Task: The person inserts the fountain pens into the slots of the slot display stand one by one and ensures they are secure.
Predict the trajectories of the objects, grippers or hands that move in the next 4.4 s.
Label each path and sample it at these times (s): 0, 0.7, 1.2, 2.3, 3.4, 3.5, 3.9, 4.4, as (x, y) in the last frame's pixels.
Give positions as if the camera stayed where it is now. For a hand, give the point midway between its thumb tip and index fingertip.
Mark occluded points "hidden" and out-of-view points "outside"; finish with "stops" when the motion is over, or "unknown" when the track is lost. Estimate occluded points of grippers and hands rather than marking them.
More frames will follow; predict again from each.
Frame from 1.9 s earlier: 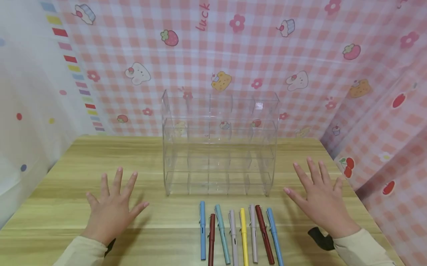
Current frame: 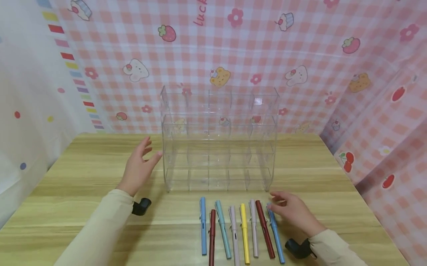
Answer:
blue fountain pen: (276, 233) (276, 232) (279, 231) (277, 168) (259, 93) (258, 89) (249, 82) (236, 89)
left hand: (158, 142) (167, 132) stops
right hand: (265, 196) (262, 204) (263, 202) (281, 144) (279, 83) (278, 80) (267, 75) (250, 82)

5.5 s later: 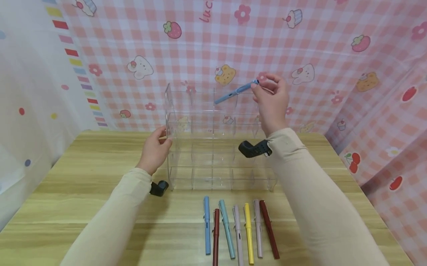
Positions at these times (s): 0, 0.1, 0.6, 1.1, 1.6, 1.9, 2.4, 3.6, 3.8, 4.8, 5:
dark red fountain pen: (270, 229) (270, 229) (270, 229) (270, 229) (270, 229) (270, 229) (270, 228) (274, 226) (275, 217) (284, 142) (285, 128)
right hand: (255, 82) (260, 84) (275, 116) (270, 155) (263, 186) (261, 195) (259, 202) (261, 200) (263, 189) (290, 124) (295, 111)

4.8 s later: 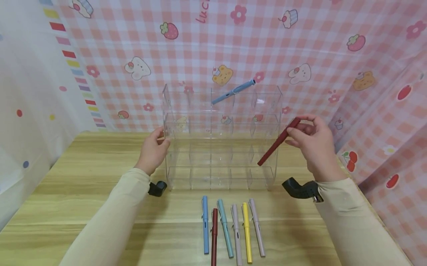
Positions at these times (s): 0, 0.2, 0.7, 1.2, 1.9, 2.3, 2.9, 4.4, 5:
dark red fountain pen: (279, 141) (280, 127) (287, 95) (284, 79) (266, 86) (262, 89) (258, 91) stops
right hand: (286, 123) (291, 111) (304, 84) (302, 72) (279, 78) (275, 81) (270, 83) (268, 82) (266, 83)

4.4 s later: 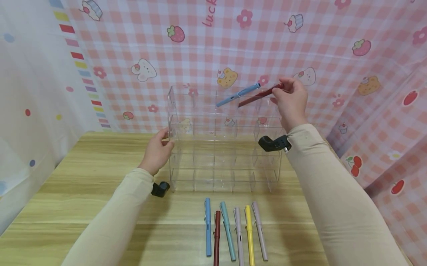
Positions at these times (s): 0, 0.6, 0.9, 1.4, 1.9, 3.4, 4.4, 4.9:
right hand: (273, 86) (271, 86) (271, 87) (272, 88) (272, 87) (273, 151) (255, 196) (253, 201)

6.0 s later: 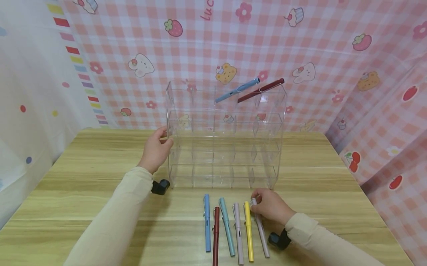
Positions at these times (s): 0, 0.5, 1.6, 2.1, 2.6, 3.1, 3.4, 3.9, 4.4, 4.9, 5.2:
pale lilac fountain pen: (261, 228) (264, 228) (271, 179) (271, 155) (269, 132) (262, 117) (255, 113) (242, 118) (238, 119) stops
right hand: (249, 203) (252, 200) (276, 156) (283, 138) (287, 122) (281, 111) (273, 109) (258, 112) (252, 112) (249, 113) (248, 113)

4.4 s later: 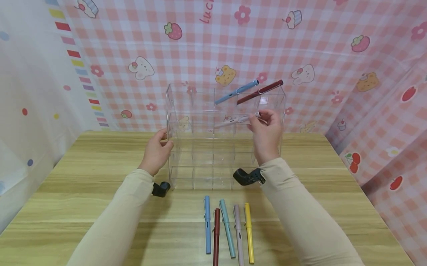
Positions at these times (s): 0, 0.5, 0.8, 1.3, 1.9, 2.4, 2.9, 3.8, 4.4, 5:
right hand: (251, 114) (248, 114) (247, 114) (247, 115) (258, 132) (255, 159) (249, 185) (244, 203) (242, 206) (243, 208)

